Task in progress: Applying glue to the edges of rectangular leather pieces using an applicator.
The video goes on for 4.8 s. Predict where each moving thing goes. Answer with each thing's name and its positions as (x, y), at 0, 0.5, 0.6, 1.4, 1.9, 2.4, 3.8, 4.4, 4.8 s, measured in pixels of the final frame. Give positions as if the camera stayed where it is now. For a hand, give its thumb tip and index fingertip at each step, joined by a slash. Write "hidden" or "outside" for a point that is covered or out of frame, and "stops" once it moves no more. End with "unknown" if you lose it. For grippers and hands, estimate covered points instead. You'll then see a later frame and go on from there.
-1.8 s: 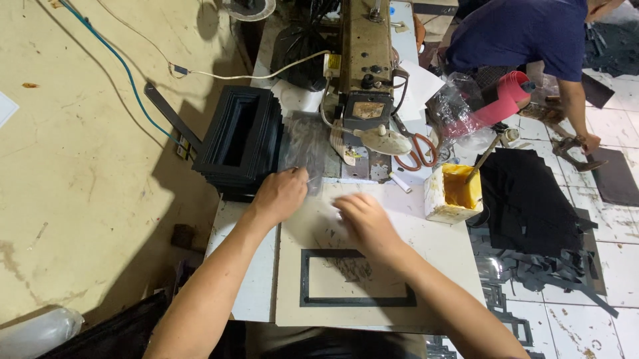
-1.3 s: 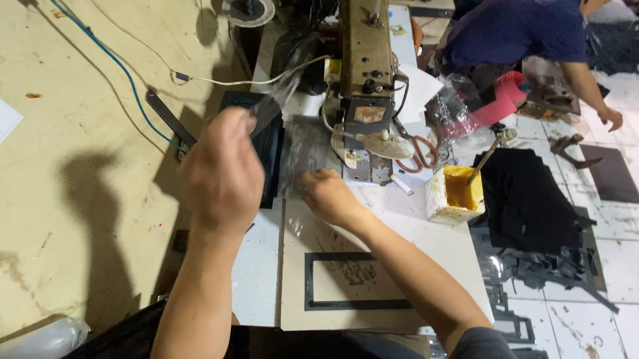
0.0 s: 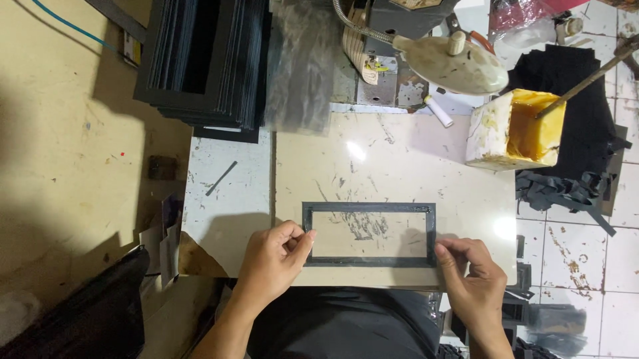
left hand: (313, 236)/(305, 250) (314, 233)/(303, 246) (315, 232)/(305, 245) (314, 229)/(305, 244) (315, 228)/(307, 243) (312, 228)/(299, 243) (328, 271)/(317, 246) (324, 264)/(314, 241) (321, 240)/(313, 215)
right hand: (437, 249)/(438, 242) (433, 247)/(437, 238) (435, 248)/(436, 238) (431, 239)/(432, 230) (432, 236)/(434, 227) (425, 239)/(429, 230) (360, 234)/(394, 174) (312, 221)/(322, 144) (317, 200)/(332, 141)

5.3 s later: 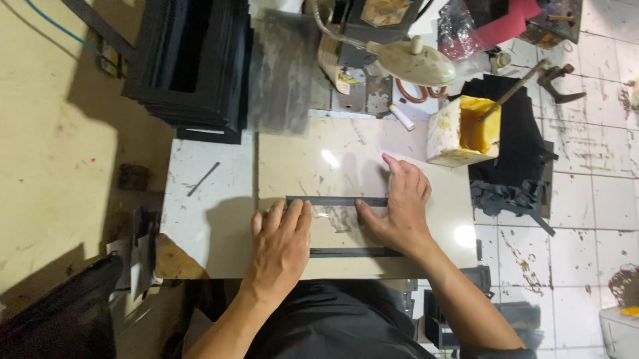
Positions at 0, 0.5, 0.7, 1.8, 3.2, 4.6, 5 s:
black rectangular leather frame: (344, 227) (344, 227) (344, 227) (344, 227) (344, 227) (360, 226) (500, 249)
clear plastic sheet: (344, 227) (344, 227) (344, 227) (344, 227) (344, 227) (357, 225) (492, 247)
left hand: (308, 228)/(309, 200) (368, 227)/(366, 202) (390, 241)/(380, 203) (363, 268)/(367, 249) (297, 266)/(292, 251) (319, 215)/(311, 199) (495, 248)/(495, 202)
right hand: (353, 204)/(378, 155) (383, 204)/(412, 161) (401, 204)/(434, 158) (393, 250)/(416, 191) (272, 219)/(263, 161) (400, 270)/(415, 226) (485, 315)/(509, 275)

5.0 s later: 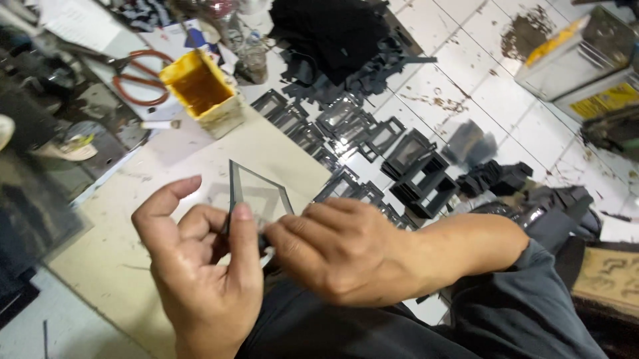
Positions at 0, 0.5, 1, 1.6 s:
black rectangular leather frame: (258, 204) (399, 151) (395, 158) (342, 204)
clear plastic sheet: (258, 204) (399, 154) (395, 159) (342, 204)
left hand: (246, 212)/(194, 182) (301, 200)/(290, 175) (310, 201)/(299, 174) (314, 204)/(304, 177)
right hand: (286, 272)/(274, 224) (433, 147)/(426, 130) (415, 157)/(413, 148) (352, 202)/(350, 194)

